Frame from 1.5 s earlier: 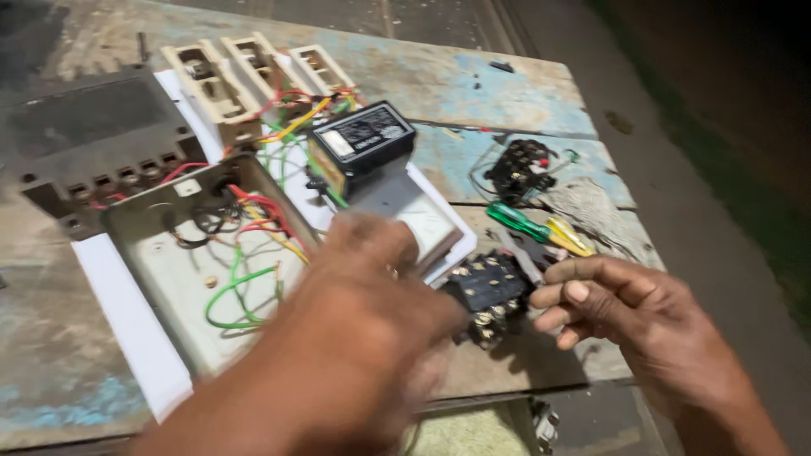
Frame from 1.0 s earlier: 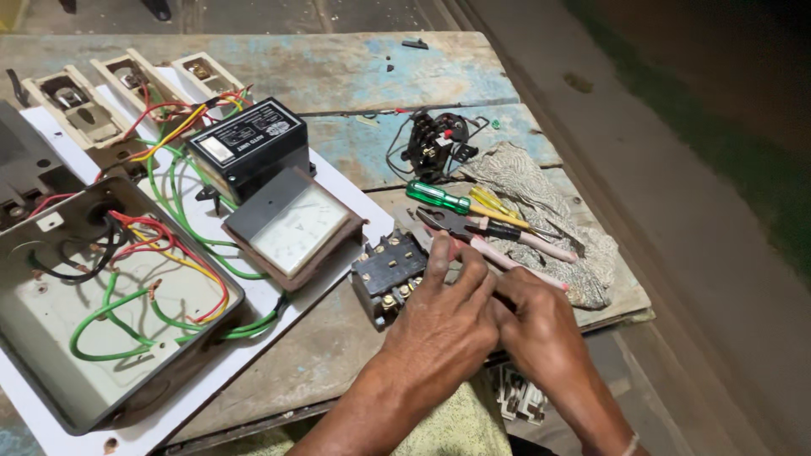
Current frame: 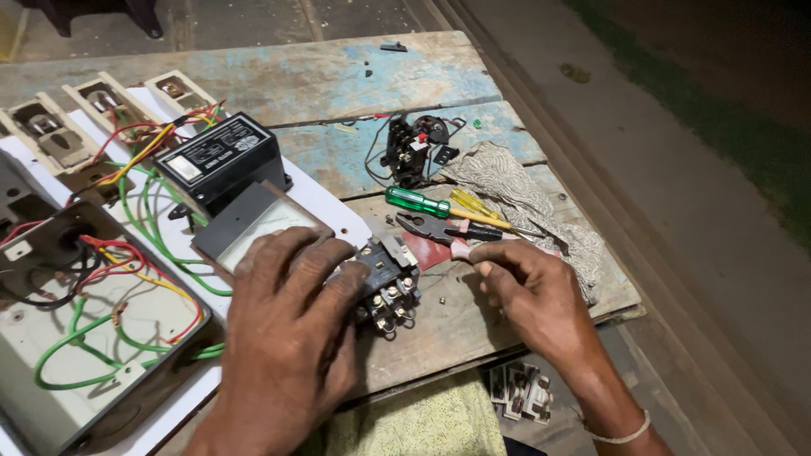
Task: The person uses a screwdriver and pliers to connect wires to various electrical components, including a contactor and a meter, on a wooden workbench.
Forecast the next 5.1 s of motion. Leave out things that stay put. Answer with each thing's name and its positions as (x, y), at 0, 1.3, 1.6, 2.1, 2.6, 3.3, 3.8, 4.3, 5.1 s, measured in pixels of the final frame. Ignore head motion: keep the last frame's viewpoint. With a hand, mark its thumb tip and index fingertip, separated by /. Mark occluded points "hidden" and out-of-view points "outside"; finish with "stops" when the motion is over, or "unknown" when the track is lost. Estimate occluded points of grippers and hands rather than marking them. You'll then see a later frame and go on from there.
left hand: (350, 322)/(357, 265) (367, 349)/(333, 265) (371, 342)/(337, 250) (375, 331)/(343, 262) (379, 342)/(340, 273) (376, 339)/(335, 281) (371, 334)/(328, 291) (372, 334)/(341, 287) (370, 330)/(353, 280)
right hand: (485, 270)/(474, 261) (447, 308)/(441, 293) (449, 303)/(443, 285) (461, 298)/(455, 280) (465, 330)/(461, 313) (408, 352)/(404, 337) (398, 357)/(398, 336) (404, 367)/(389, 353) (397, 382)/(376, 363)

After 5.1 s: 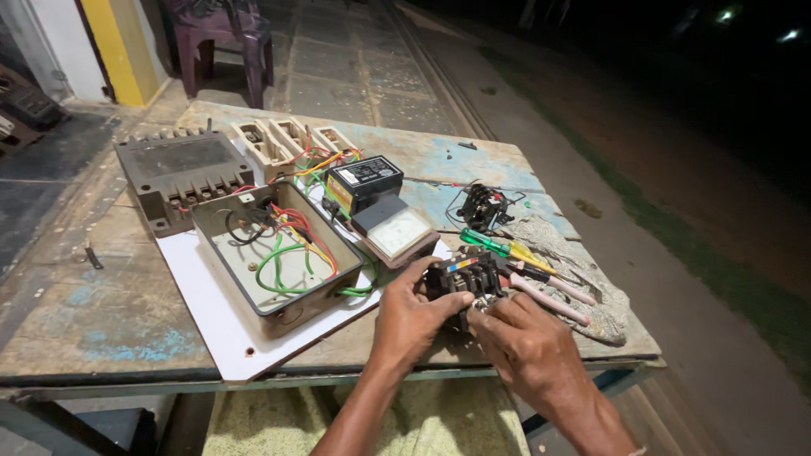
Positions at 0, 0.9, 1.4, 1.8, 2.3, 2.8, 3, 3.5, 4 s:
left hand: (467, 298)/(454, 268) (464, 293)/(453, 262) (460, 291)/(440, 265) (455, 327)/(437, 257) (458, 327)/(440, 264) (459, 329)/(455, 287) (459, 331)/(456, 289) (461, 337)/(464, 301) (461, 342)/(464, 308)
right hand: (482, 338)/(472, 317) (480, 332)/(472, 320) (482, 328)/(471, 317) (477, 315)/(470, 303) (477, 318)/(468, 303) (478, 317)/(471, 305) (481, 318)/(474, 307) (480, 328)/(476, 320) (476, 338)/(471, 325)

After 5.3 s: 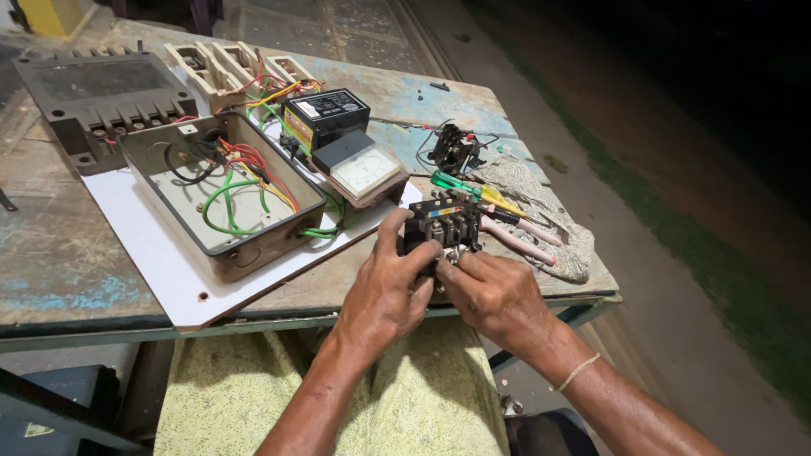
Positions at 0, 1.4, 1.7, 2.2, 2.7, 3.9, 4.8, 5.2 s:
black contactor with screw terminals: (442, 229) (436, 228) (434, 226) (435, 231) (428, 229) (420, 239) (440, 233) (434, 240)
green-handled screwdriver with yellow shaft: (479, 193) (479, 193) (479, 193) (479, 193) (479, 193) (469, 195) (509, 250) (511, 242)
left hand: (430, 284)/(437, 251) (409, 278)/(427, 250) (414, 278)/(418, 253) (431, 264)/(404, 206) (423, 257)/(406, 206) (421, 268)/(401, 211) (431, 280)/(446, 197) (391, 254)/(456, 187)
right hand: (447, 283)/(441, 266) (489, 257)/(490, 254) (490, 258)/(491, 252) (488, 259)/(490, 251) (500, 201)/(504, 194) (432, 200)/(443, 199) (484, 256)/(491, 249) (489, 243)/(495, 243)

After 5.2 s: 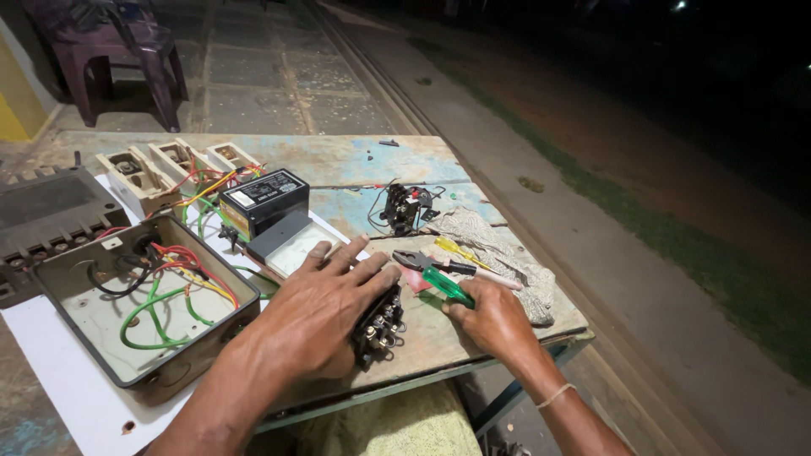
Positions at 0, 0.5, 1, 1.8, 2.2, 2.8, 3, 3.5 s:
black contactor with screw terminals: (379, 322) (389, 315) (379, 313) (371, 316) (366, 312) (364, 317) stops
green-handled screwdriver with yellow shaft: (470, 301) (537, 272) (533, 278) (510, 325) (532, 328) (504, 314) (477, 303) (496, 309)
left hand: (335, 343)/(395, 263) (400, 359)/(390, 263) (399, 344)/(363, 262) (394, 351)/(323, 265) (383, 353)/(325, 269) stops
right hand: (448, 305)/(456, 303) (540, 246)/(521, 271) (553, 283)/(549, 268) (538, 352)/(525, 330) (552, 343)/(541, 329) (477, 321)/(482, 319) (459, 315)/(461, 309) (466, 315)/(463, 309)

